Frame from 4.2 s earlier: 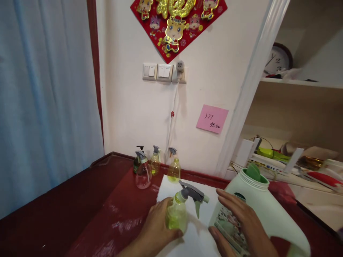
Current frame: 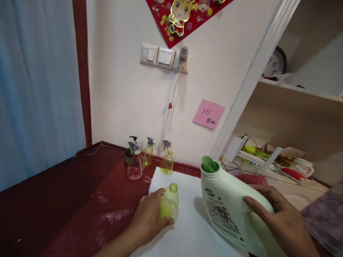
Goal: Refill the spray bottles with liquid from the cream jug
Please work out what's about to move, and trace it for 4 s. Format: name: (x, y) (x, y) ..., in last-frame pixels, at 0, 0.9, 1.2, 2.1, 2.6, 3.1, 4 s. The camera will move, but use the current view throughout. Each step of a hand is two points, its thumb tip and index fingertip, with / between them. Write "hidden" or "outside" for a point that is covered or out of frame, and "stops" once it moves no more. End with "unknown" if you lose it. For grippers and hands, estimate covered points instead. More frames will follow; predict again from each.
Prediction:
cream detergent jug: (236, 211) (241, 202) (239, 198) stops
left hand: (170, 220)/(166, 191) (172, 223)/(167, 196) (173, 223)/(168, 195) (173, 223)/(167, 193) (173, 223)/(167, 196) (173, 224)/(168, 198) (173, 222)/(168, 198)
right hand: (245, 196)/(248, 190) (228, 206)/(231, 188) (226, 204)/(229, 186) (225, 202)/(227, 185) (225, 201)/(227, 184) (225, 202)/(227, 185) (229, 202)/(230, 185)

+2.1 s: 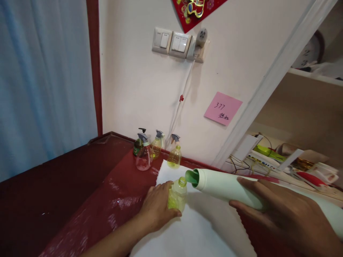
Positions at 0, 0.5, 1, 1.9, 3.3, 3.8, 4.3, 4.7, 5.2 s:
cream detergent jug: (255, 196) (255, 195) (254, 195) (257, 196) (260, 197) stops
right hand: (243, 201)/(242, 184) (243, 200)/(243, 182) (243, 201)/(244, 183) (248, 201)/(247, 183) (253, 202)/(252, 184) stops

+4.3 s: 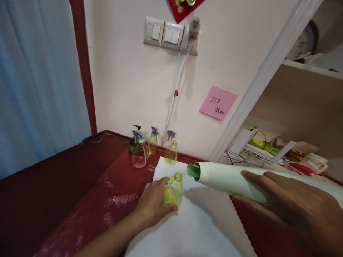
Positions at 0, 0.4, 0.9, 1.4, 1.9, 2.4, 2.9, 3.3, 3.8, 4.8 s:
cream detergent jug: (255, 188) (255, 188) (255, 188) (256, 189) (256, 188) (255, 189) (249, 191) (242, 177) (215, 174) (218, 174)
yellow-green spray bottle: (174, 191) (173, 190) (174, 191) (174, 191) (174, 191) (174, 191) (173, 191) (172, 190) (170, 188) (169, 184)
left hand: (175, 207)/(170, 183) (174, 206)/(170, 180) (175, 206)/(170, 181) (175, 207)/(171, 181) (176, 206)/(171, 180) (176, 206)/(172, 181) (175, 206)/(171, 180) (173, 203)/(170, 179) (170, 198)/(167, 178) (172, 190)/(165, 175)
right hand: (247, 196)/(247, 178) (247, 195)/(247, 177) (247, 195)/(246, 177) (246, 193)/(246, 177) (246, 193)/(247, 177) (247, 193)/(246, 176) (238, 193)/(243, 179) (256, 167)/(262, 165) (237, 168)/(235, 168) outside

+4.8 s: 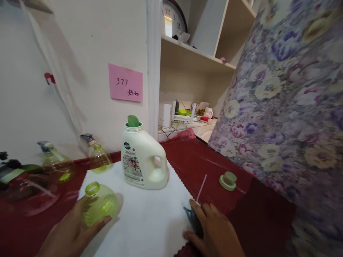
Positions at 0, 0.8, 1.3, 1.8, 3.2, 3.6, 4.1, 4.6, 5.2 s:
yellow-green spray bottle: (100, 206) (102, 206) (102, 212) (102, 213) (95, 221) (95, 220) (92, 221) stops
grey and green trigger spray head: (195, 220) (157, 205) (81, 175) (81, 182) (79, 191) stops
left hand: (103, 210)/(93, 198) (103, 214)/(96, 197) (103, 228)/(95, 201) (104, 228)/(99, 202) (95, 213)/(88, 193) (97, 192)/(88, 195) (97, 194)/(94, 187) (90, 193)/(95, 194) (89, 194)/(95, 195)

